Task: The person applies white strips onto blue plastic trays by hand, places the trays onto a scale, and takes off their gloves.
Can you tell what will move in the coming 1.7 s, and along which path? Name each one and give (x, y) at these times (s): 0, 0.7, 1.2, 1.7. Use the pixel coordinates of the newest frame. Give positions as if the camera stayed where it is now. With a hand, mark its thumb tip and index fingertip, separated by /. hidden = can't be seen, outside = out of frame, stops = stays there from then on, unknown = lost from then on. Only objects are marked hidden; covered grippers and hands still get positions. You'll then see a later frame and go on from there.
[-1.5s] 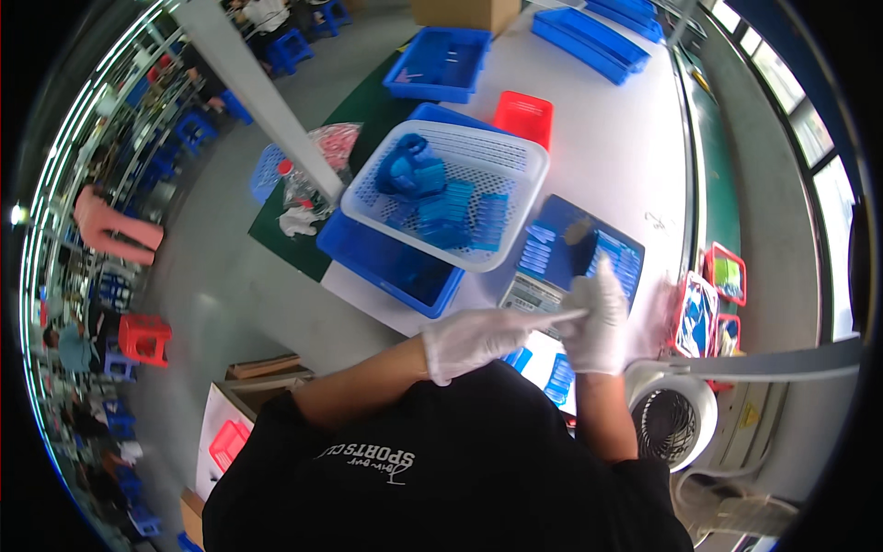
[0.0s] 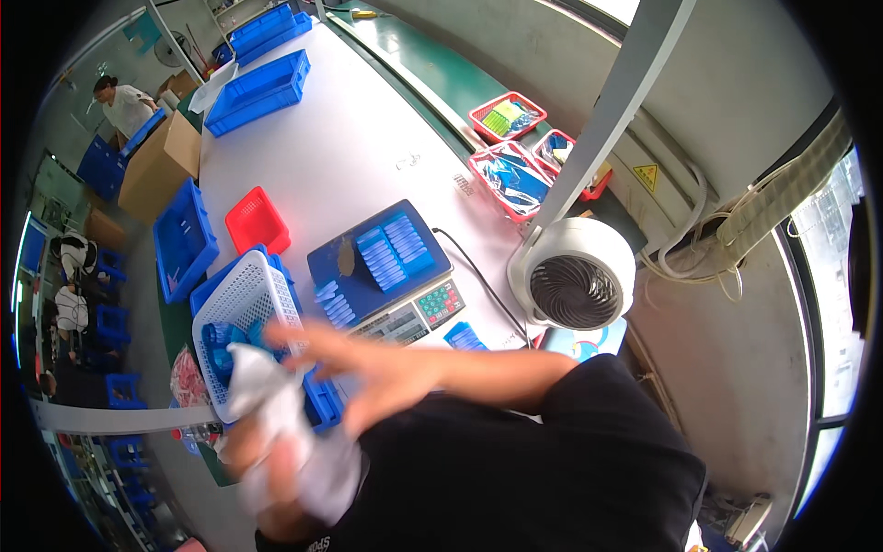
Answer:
pair of white gloves: (290, 435) (451, 187) (437, 200) (437, 200)
left hand: (281, 444)/(260, 412) (204, 430)/(213, 428) (190, 453)/(201, 454) (352, 496)/(350, 501)
right hand: (342, 425)/(282, 333) (457, 186)/(456, 178) (461, 160)/(464, 154) (511, 406)/(511, 408)

